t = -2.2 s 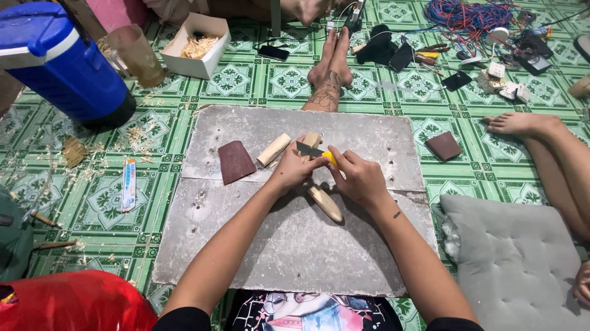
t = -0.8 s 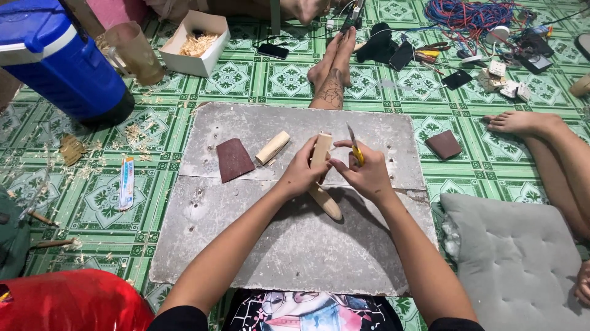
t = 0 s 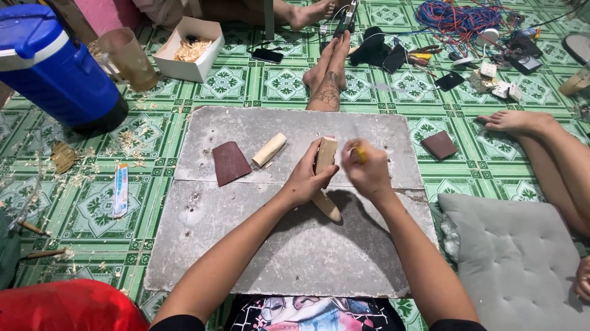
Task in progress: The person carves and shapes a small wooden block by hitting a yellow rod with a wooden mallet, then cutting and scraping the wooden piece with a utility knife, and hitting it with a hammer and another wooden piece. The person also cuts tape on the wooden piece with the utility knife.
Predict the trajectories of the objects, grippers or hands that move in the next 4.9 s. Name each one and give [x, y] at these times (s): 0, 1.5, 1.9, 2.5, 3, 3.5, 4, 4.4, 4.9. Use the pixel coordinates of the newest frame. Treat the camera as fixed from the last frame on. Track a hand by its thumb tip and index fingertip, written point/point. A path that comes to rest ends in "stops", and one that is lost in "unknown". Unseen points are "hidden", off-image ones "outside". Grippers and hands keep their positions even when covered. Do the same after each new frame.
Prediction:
yellow utility knife: [360, 153] [330, 162] [330, 161] [333, 150] [328, 156] [333, 154] [332, 154] [333, 152] [344, 144]
small carved wooden block: [325, 156] [312, 153] [311, 153] [298, 146] stops
left hand: [331, 167]/[328, 140] [327, 168]/[318, 146] [330, 169]/[320, 152] [325, 148]/[308, 146] [323, 151]/[306, 136] [324, 155]/[312, 134] [327, 156]/[315, 138] [328, 152]/[315, 136] [314, 148]/[308, 134]
right hand: [342, 152]/[343, 151] [333, 173]/[325, 154] [331, 173]/[323, 151] [333, 161]/[334, 135] [330, 167]/[326, 144] [335, 163]/[330, 144] [334, 162]/[331, 145] [334, 161]/[331, 143] [343, 155]/[348, 131]

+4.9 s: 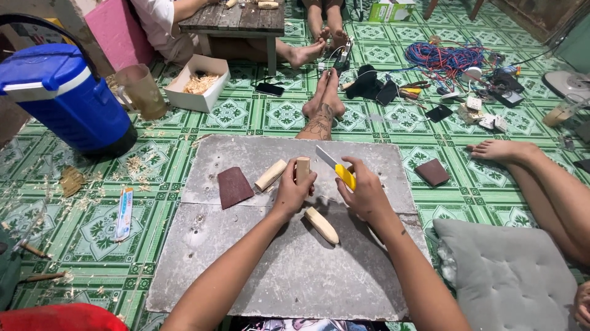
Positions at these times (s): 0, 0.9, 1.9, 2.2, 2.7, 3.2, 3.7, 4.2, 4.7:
yellow utility knife: [340, 170] [344, 168] [352, 161] [357, 161] [349, 161] [343, 166] [343, 163] [343, 159] [330, 173]
small carved wooden block: [302, 172] [306, 171] [406, 307] [375, 200] [304, 163] [308, 165] [310, 166] [311, 168] [316, 167]
left hand: [312, 174]/[307, 161] [312, 178]/[308, 159] [399, 299]/[406, 279] [370, 228]/[370, 193] [313, 165]/[306, 151] [316, 167]/[311, 152] [317, 169]/[310, 153] [319, 171]/[314, 156] [324, 177]/[321, 155]
right hand: [340, 180]/[344, 158] [346, 175]/[341, 166] [353, 170]/[353, 151] [355, 168]/[352, 154] [351, 168]/[343, 166] [344, 172]/[338, 168] [342, 170]/[351, 137] [344, 169]/[340, 143] [334, 181]/[326, 161]

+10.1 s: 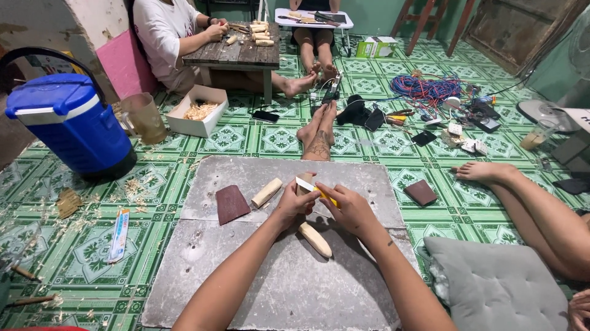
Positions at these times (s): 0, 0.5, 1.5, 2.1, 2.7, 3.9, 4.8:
yellow utility knife: [319, 191] [319, 191] [319, 189] [319, 187] [330, 184] [352, 173] [326, 191]
left hand: [320, 193]/[315, 175] [321, 193]/[316, 177] [322, 191]/[315, 180] [322, 189]/[313, 179] [313, 183]/[309, 181] [311, 197]/[312, 174] [317, 194]/[314, 174]
right hand: [322, 201]/[316, 182] [323, 200]/[316, 183] [324, 199]/[317, 183] [324, 197]/[319, 180] [327, 194]/[335, 175] [351, 189]/[359, 156] [329, 201]/[324, 189]

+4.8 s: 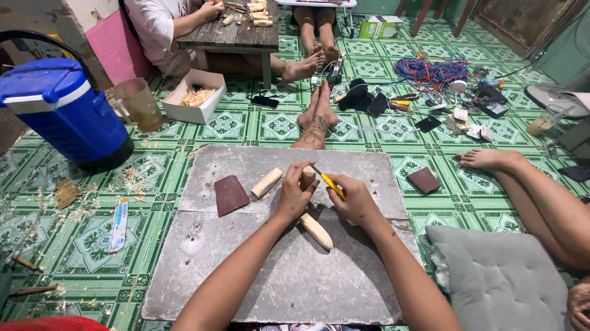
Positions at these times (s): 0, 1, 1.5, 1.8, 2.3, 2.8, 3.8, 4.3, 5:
left hand: [317, 182]/[313, 162] [311, 188]/[313, 166] [309, 187]/[311, 164] [316, 188]/[312, 162] [324, 187]/[316, 171] [326, 185]/[316, 175] [329, 185]/[316, 178] [326, 187]/[309, 165] [328, 187]/[313, 165]

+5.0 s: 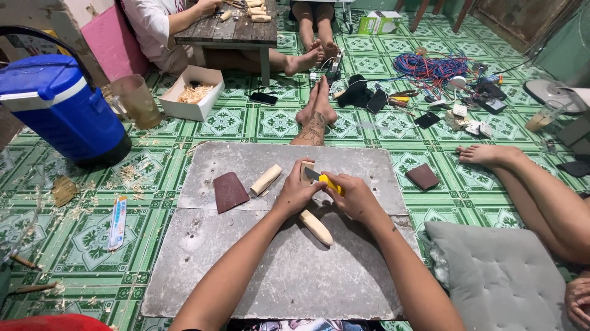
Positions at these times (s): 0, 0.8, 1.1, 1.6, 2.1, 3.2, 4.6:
left hand: [328, 183]/[313, 161] [327, 179]/[309, 166] [326, 181]/[308, 165] [323, 185]/[314, 163] [326, 179]/[315, 168] [325, 180]/[312, 165] [299, 171]/[307, 158]

